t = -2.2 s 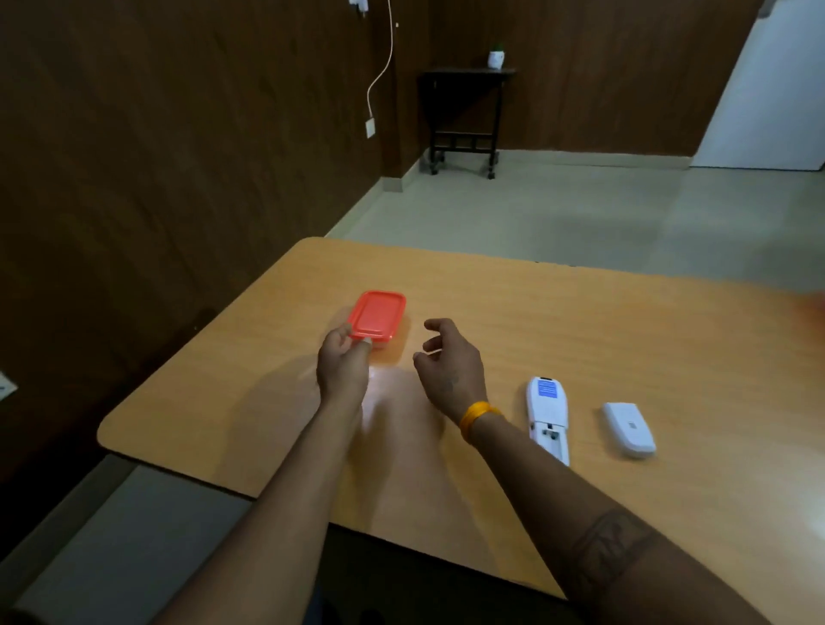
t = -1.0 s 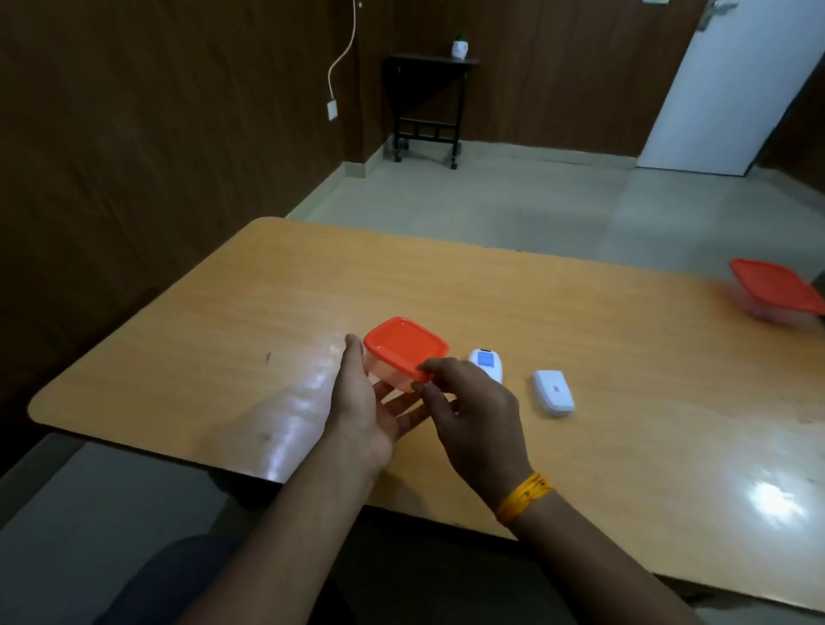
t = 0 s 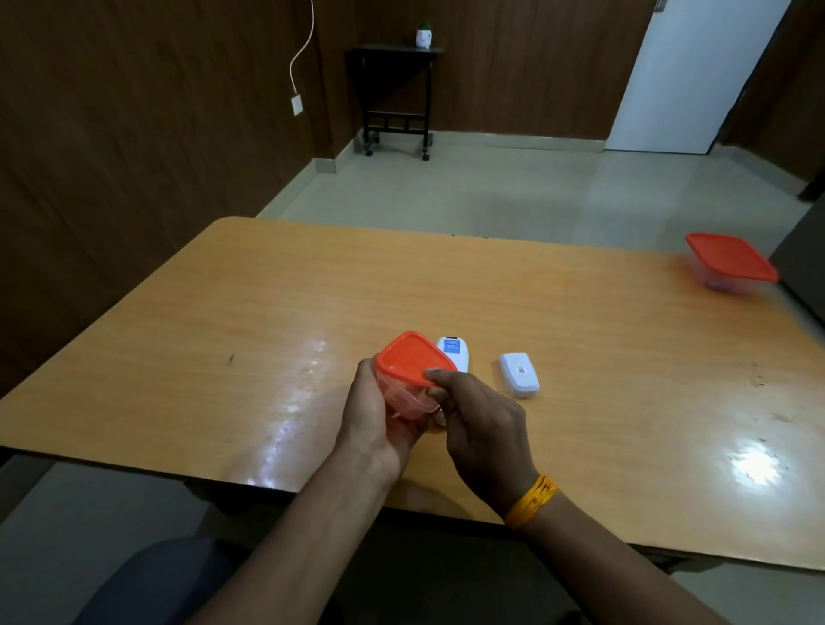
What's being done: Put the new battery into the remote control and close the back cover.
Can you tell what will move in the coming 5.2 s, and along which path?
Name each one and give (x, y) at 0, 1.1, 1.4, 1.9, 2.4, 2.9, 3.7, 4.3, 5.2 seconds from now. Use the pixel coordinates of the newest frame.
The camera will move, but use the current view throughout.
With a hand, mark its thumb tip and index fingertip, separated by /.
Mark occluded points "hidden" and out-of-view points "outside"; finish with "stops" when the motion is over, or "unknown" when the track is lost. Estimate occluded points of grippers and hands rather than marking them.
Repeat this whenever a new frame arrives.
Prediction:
small red plastic lid: (414, 360) (376, 311) (391, 338) (375, 350) (368, 356) stops
small clear plastic box: (407, 393) (319, 370) (306, 364) (279, 361) (292, 369) stops
small red battery: hidden (343, 363) (329, 360) (290, 354) hidden hidden (289, 341) (413, 388) hidden
small red battery: hidden (350, 363) (336, 363) (310, 356) (307, 353) (309, 351) (312, 346) (471, 376) (439, 389)
left hand: (384, 360)/(422, 365) (296, 335)/(315, 334) (269, 356)/(276, 353) (263, 359)/(243, 363) (287, 351)/(284, 350) (290, 360)/(289, 350) (280, 325)/(290, 317) (414, 375)/(427, 368) (452, 403)/(438, 385)
right hand: (444, 388)/(434, 374) (411, 297)/(405, 303) (425, 298)/(417, 309) (388, 307)/(389, 310) (314, 335)/(309, 330) (316, 348)/(309, 339) (322, 334)/(311, 335) (480, 364)/(478, 361) (442, 378)/(444, 382)

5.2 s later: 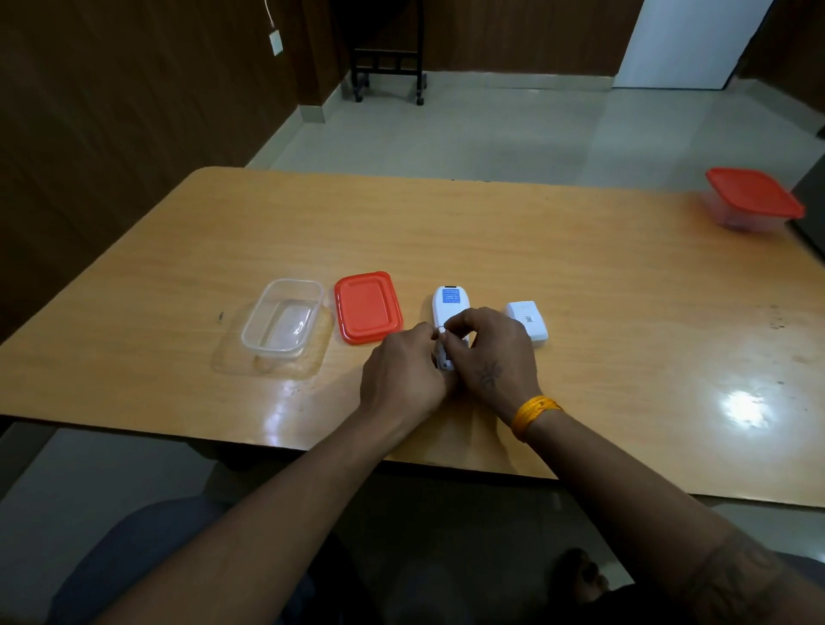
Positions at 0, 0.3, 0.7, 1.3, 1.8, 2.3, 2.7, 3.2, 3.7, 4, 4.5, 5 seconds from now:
small red battery: hidden hidden hidden (445, 338) (463, 332) (454, 345) (455, 346) (457, 346) (459, 346) (459, 346) hidden hidden
white battery cover: (527, 321) (527, 321) (527, 321) (527, 321) (527, 321) (527, 321) (527, 321) (527, 321) (520, 321) (484, 322) (456, 343) (468, 345)
left hand: (457, 354)/(441, 336) (457, 347)/(444, 336) (457, 354)/(449, 345) (434, 345)/(456, 325) (456, 351)/(441, 325) (465, 360)/(444, 327) (468, 363)/(442, 330) (467, 359)/(445, 333) (450, 340)/(439, 331) (422, 336)/(445, 340) (421, 334)/(439, 331) (424, 309)/(441, 325)
right hand: (445, 329)/(448, 333) (446, 332)/(448, 333) (448, 337)/(443, 337) (459, 334)/(453, 325) (478, 327)/(479, 324) (459, 348)/(457, 346) (467, 353)/(459, 355) (461, 339)/(469, 336) (512, 329)/(535, 323) (479, 331)/(504, 329) (445, 349)/(472, 331) (455, 352)/(479, 340)

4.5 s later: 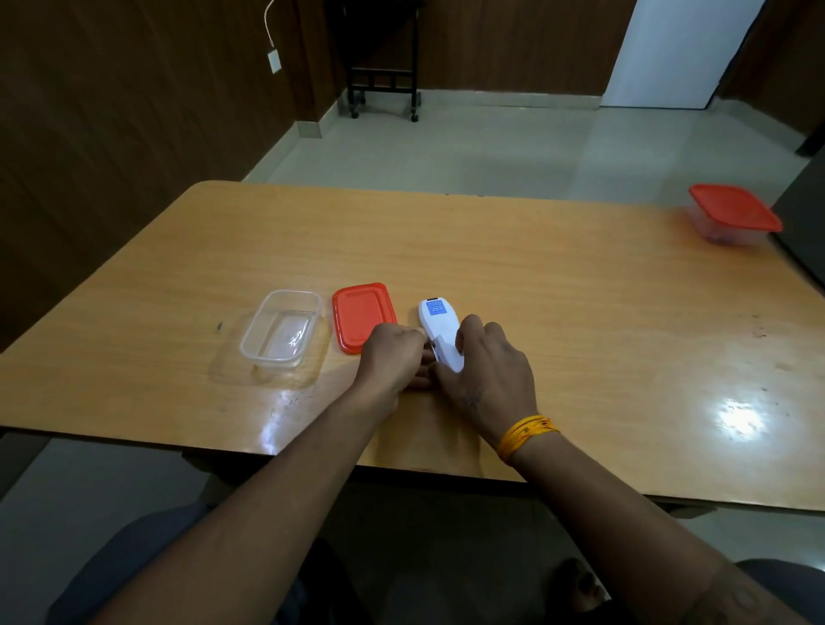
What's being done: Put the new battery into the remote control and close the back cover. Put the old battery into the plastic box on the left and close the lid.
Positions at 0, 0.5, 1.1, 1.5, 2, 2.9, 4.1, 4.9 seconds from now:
white remote control: (442, 334) (438, 334) (434, 321) (438, 323) (440, 326) (440, 326) (493, 327) (489, 327)
white battery cover: (451, 352) (463, 353) (466, 353) (462, 355) (465, 352) (463, 353) (497, 348) (497, 347)
left hand: (417, 344)/(435, 341) (420, 319)/(437, 335) (424, 310)/(436, 315) (431, 311)/(443, 319) (427, 314)/(442, 322) (432, 314)/(438, 320) (477, 340)/(476, 322) (364, 325)/(356, 306)
right hand: (441, 357)/(467, 340) (451, 360)/(474, 349) (449, 356)/(464, 340) (448, 362)/(460, 350) (448, 354)/(460, 341) (453, 360)/(461, 349) (512, 325)/(510, 326) (372, 312)/(400, 325)

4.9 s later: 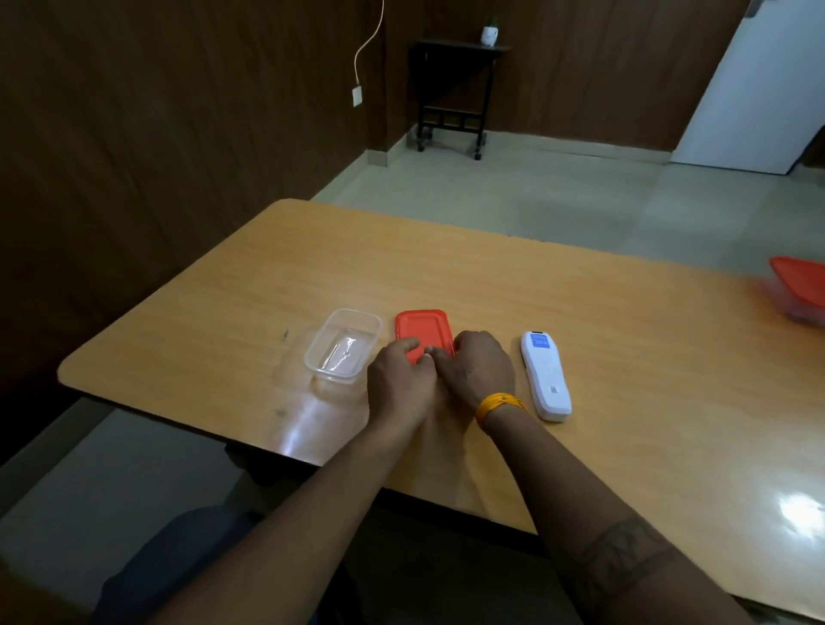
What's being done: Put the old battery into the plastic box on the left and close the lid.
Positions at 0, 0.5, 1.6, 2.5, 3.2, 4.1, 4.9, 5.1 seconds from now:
small red plastic lid: (424, 334) (405, 311) (354, 344) (366, 322) (358, 342) (186, 334) (123, 329) (131, 320)
small clear plastic box: (344, 347) (344, 347) (351, 364) (360, 346) (354, 364) (186, 352) (125, 345) (132, 341)
left hand: (423, 354)/(416, 335) (420, 309)/(416, 319) (319, 338)/(322, 338) (344, 285)/(337, 336) (342, 276)/(346, 327) (136, 330)/(144, 326) (84, 313)/(69, 305) (97, 274)/(75, 258)
right hand: (430, 343)/(453, 359) (400, 347)/(407, 335) (373, 348)/(379, 342) (387, 293)/(368, 333) (382, 290)/(369, 340) (200, 318)/(208, 336) (151, 302)/(158, 321) (155, 277)/(162, 295)

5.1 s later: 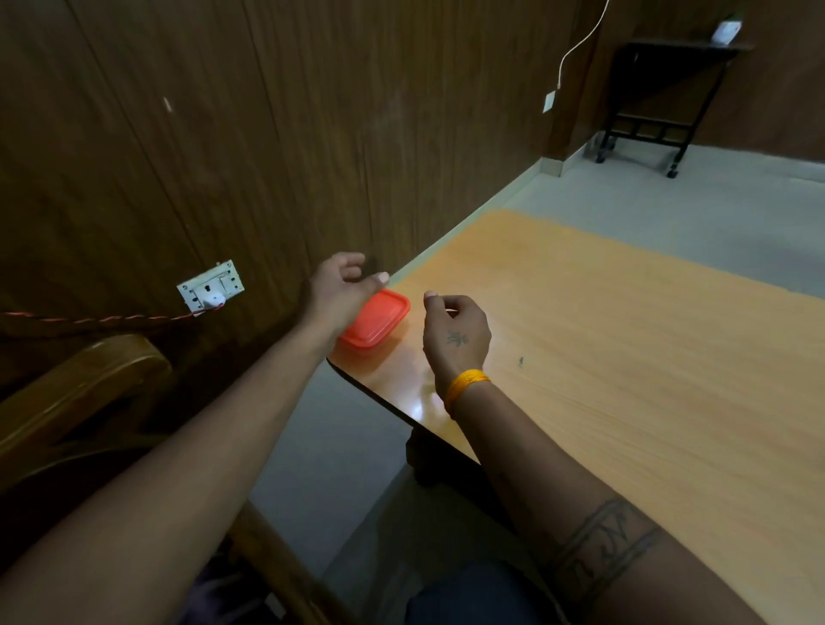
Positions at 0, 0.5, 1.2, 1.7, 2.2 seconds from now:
white remote control: outside outside outside (809, 420) (731, 377)
left hand: (385, 273)/(363, 254) (691, 346)/(689, 339) outside outside (747, 390)/(759, 376)
right hand: (434, 285)/(430, 302) (779, 364)/(744, 378) outside outside (822, 398)/(797, 393)

